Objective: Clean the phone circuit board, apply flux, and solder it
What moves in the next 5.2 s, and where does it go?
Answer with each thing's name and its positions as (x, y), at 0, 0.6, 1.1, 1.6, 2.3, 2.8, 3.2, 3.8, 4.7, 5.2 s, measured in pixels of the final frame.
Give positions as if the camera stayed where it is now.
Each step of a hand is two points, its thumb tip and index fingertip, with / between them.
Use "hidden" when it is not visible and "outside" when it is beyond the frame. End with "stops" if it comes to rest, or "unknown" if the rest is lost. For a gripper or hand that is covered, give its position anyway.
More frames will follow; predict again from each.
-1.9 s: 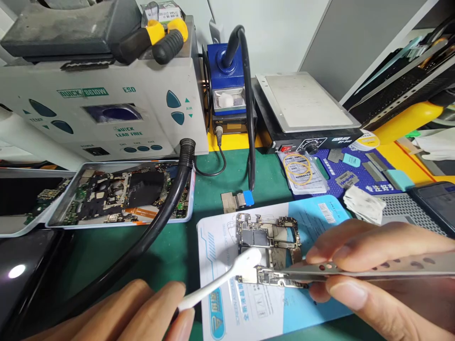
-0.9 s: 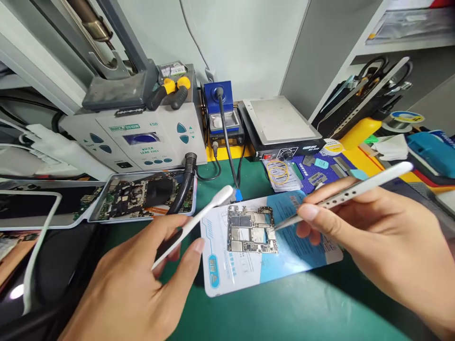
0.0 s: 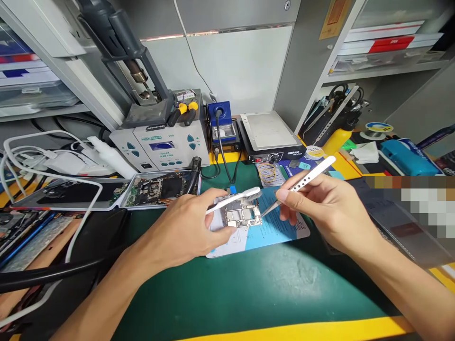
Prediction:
phone circuit board: (240, 210) (240, 196) (238, 202) (239, 204) (245, 196) (233, 185) (232, 184) (237, 196) (231, 222) (229, 228)
white toothbrush: (219, 205) (206, 198) (200, 216) (200, 218) (199, 202) (207, 196) (210, 197) (214, 199) (190, 184) (191, 193)
metal tweezers: (299, 186) (324, 195) (344, 203) (343, 202) (346, 196) (326, 198) (334, 186) (270, 238) (273, 213) (266, 219)
left hand: (230, 227)/(230, 202) (233, 208)/(216, 220) (221, 196)/(228, 228) (222, 197)/(227, 229) (230, 204)/(220, 220) (227, 211)/(207, 179) (221, 207)/(206, 176) (233, 218)/(216, 185) (218, 194)/(220, 196) (217, 198)/(222, 199)
right hand: (277, 192)/(284, 200) (284, 204)/(291, 201) (283, 205)/(293, 202) (281, 204)/(289, 202) (291, 199)/(299, 202) (281, 203)/(288, 211) (302, 189)/(300, 201) (267, 219)/(246, 211) (252, 227)/(272, 236) (252, 234)/(273, 259)

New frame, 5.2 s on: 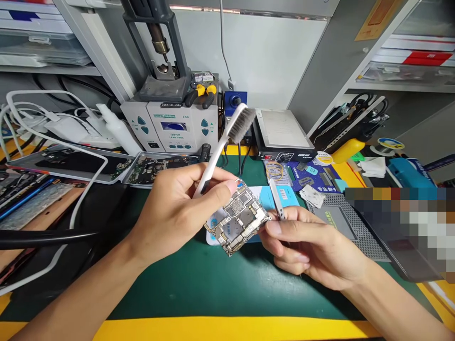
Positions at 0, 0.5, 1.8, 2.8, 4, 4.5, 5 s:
phone circuit board: (238, 218) (235, 223) (243, 225) (244, 232) (240, 222) stops
white toothbrush: (206, 177) (210, 178) (223, 195) (234, 200) (219, 189) stops
metal tweezers: (280, 214) (276, 223) (291, 219) (296, 220) (293, 216) stops
left hand: (232, 186)/(238, 188) (234, 186)/(236, 190) (251, 201)/(238, 221) (260, 210)/(243, 229) (244, 193)/(238, 209) (244, 192)/(239, 208) (244, 195)/(237, 212)
right hand: (265, 226)/(282, 253) (256, 238)/(275, 259) (272, 230)/(258, 235) (274, 232)/(256, 240) (268, 227)/(258, 244) (268, 230)/(257, 245) (266, 229)/(260, 251)

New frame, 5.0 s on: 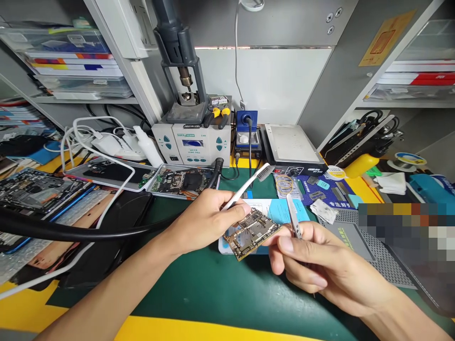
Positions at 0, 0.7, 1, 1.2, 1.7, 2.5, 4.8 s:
phone circuit board: (250, 233) (250, 236) (246, 234) (255, 222) (269, 215) (269, 218) (257, 237)
white toothbrush: (232, 201) (228, 194) (223, 192) (222, 188) (231, 196) (235, 196) hidden
metal tweezers: (296, 230) (298, 231) (295, 232) (306, 225) (309, 262) (317, 271) (308, 304)
left hand: (254, 207)/(247, 223) (254, 198)/(245, 212) (251, 196)/(243, 211) (249, 192)/(240, 206) (258, 210)/(257, 186) (261, 216)/(260, 185) unknown
right hand: (274, 239)/(269, 260) (274, 241)/(277, 265) (268, 243)/(273, 256) (274, 230)/(278, 249) (292, 237)/(285, 227) (296, 242)/(290, 232) (300, 267)/(281, 258)

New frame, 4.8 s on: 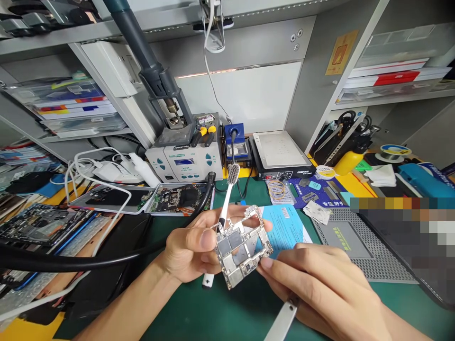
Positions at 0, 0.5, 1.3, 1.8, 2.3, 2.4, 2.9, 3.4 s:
phone circuit board: (242, 248) (242, 252) (252, 268) (222, 213) (222, 208) (222, 209) (229, 214) (229, 216)
white toothbrush: hidden (222, 226) (221, 247) (211, 235) (207, 232) (209, 232) (217, 237) (217, 237)
metal tweezers: (290, 309) (287, 311) (281, 313) (305, 283) (329, 254) (317, 232) (310, 219) (312, 246)
right hand: (284, 274)/(264, 266) (284, 278)/(263, 273) (276, 291)/(257, 276) (348, 240)/(303, 239) (354, 221)/(307, 223) (357, 209)/(303, 223) (303, 215)/(294, 213) (299, 256)/(299, 242)

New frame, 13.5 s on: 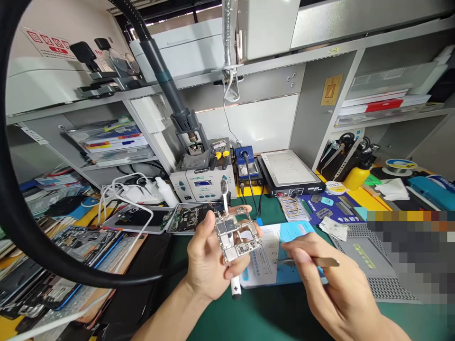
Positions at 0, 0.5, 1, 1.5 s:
phone circuit board: (237, 235) (239, 227) (249, 213) (258, 222)
white toothbrush: (230, 237) (216, 229) (209, 225) (236, 243)
metal tweezers: (307, 261) (304, 239) (302, 217) (299, 249)
left hand: (211, 207)/(249, 211) (224, 203)/(236, 226) (235, 213)/(228, 212) (242, 210)/(258, 232)
right hand: (296, 258)/(291, 265) (258, 250)/(260, 244) (271, 213)/(299, 230) (280, 230)/(296, 241)

